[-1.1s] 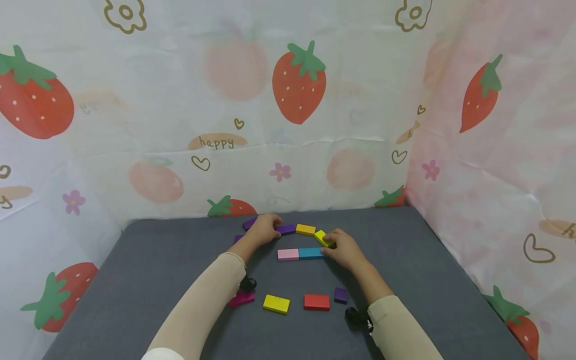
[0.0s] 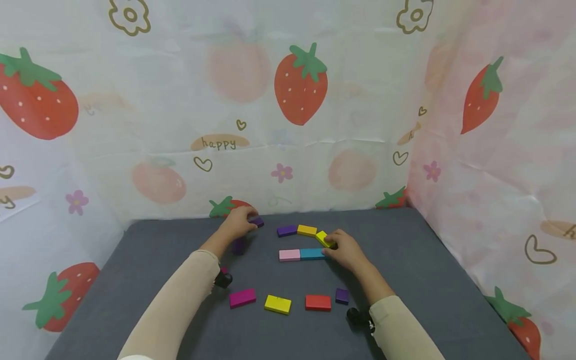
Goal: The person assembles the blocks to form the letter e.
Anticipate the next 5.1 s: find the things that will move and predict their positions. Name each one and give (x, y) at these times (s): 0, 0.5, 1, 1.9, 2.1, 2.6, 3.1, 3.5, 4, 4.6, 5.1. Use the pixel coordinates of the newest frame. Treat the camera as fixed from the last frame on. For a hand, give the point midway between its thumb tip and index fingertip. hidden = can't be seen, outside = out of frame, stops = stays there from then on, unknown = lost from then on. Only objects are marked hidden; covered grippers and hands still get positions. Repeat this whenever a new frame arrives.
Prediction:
purple rectangular block: (256, 223) (255, 223) (256, 223) (257, 225) (257, 226) (259, 231) (264, 234) (268, 235) stops
left hand: (257, 217) (252, 220) (254, 222) (254, 222) (255, 222) (257, 228) (261, 232) (266, 233) stops

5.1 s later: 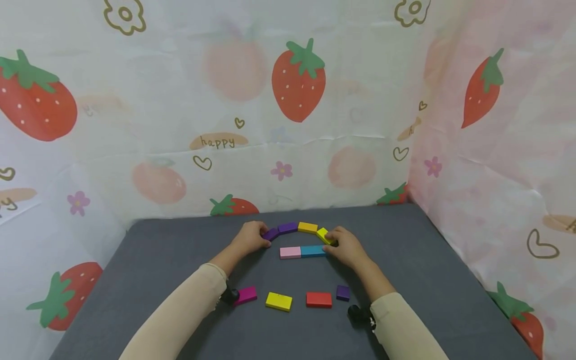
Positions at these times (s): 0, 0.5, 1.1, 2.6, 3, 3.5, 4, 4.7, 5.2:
left hand: (268, 234) (269, 235) (269, 234) (269, 234) (269, 234) (260, 227) (247, 232) (242, 237) (243, 238)

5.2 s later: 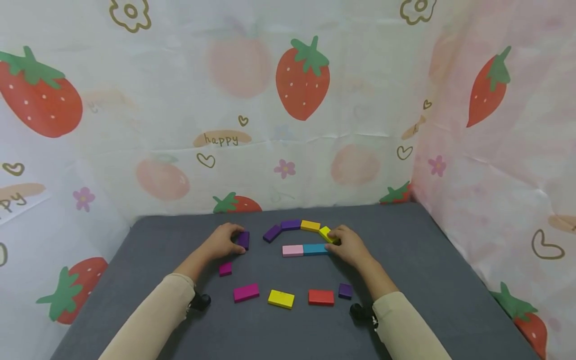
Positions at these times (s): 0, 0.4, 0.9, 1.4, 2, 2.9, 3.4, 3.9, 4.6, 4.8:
purple rectangular block: (244, 240) (246, 242) (254, 244) (260, 247) (263, 249) stops
left hand: (245, 235) (247, 237) (253, 239) (259, 242) (263, 244) stops

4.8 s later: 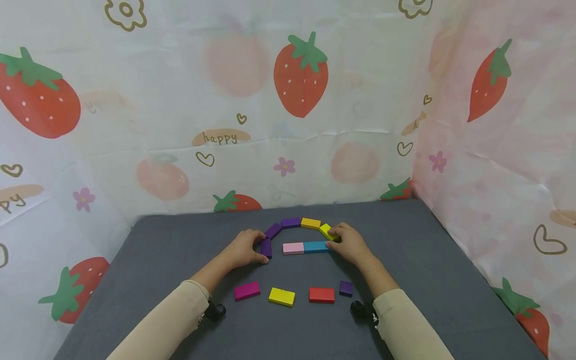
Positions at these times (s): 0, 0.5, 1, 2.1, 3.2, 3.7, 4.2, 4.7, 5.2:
small magenta square block: (227, 270) (227, 270) hidden (226, 267) (233, 257) (247, 249) (259, 243) (270, 244) (276, 245)
left hand: (265, 244) (252, 242) (237, 251) (227, 261) (234, 253) (247, 245) (260, 241) (269, 240) (274, 242)

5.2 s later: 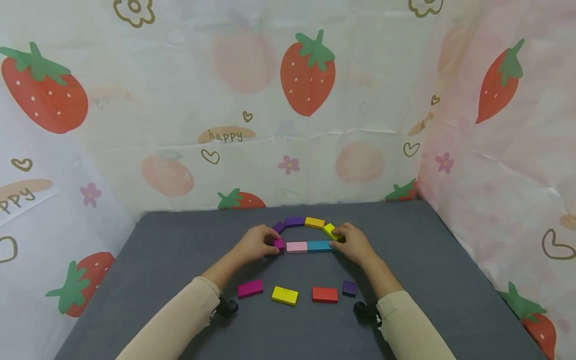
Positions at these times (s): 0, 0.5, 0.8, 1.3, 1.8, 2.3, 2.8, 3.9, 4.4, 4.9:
left hand: (277, 241) (279, 242) (279, 242) (279, 243) (279, 243) (277, 241) (268, 239) (251, 263) (252, 269) (253, 279)

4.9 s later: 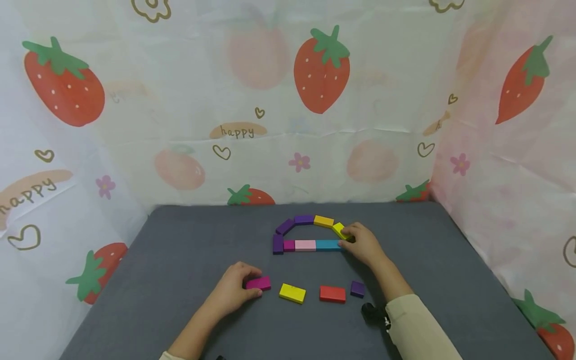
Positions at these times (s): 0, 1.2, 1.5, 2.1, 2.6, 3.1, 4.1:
magenta rectangular block: (258, 284) (259, 283) (258, 282) (259, 281) (259, 280) (256, 279) (275, 268)
left hand: (261, 276) (262, 275) (264, 275) (262, 272) (260, 271) (257, 274) (274, 262)

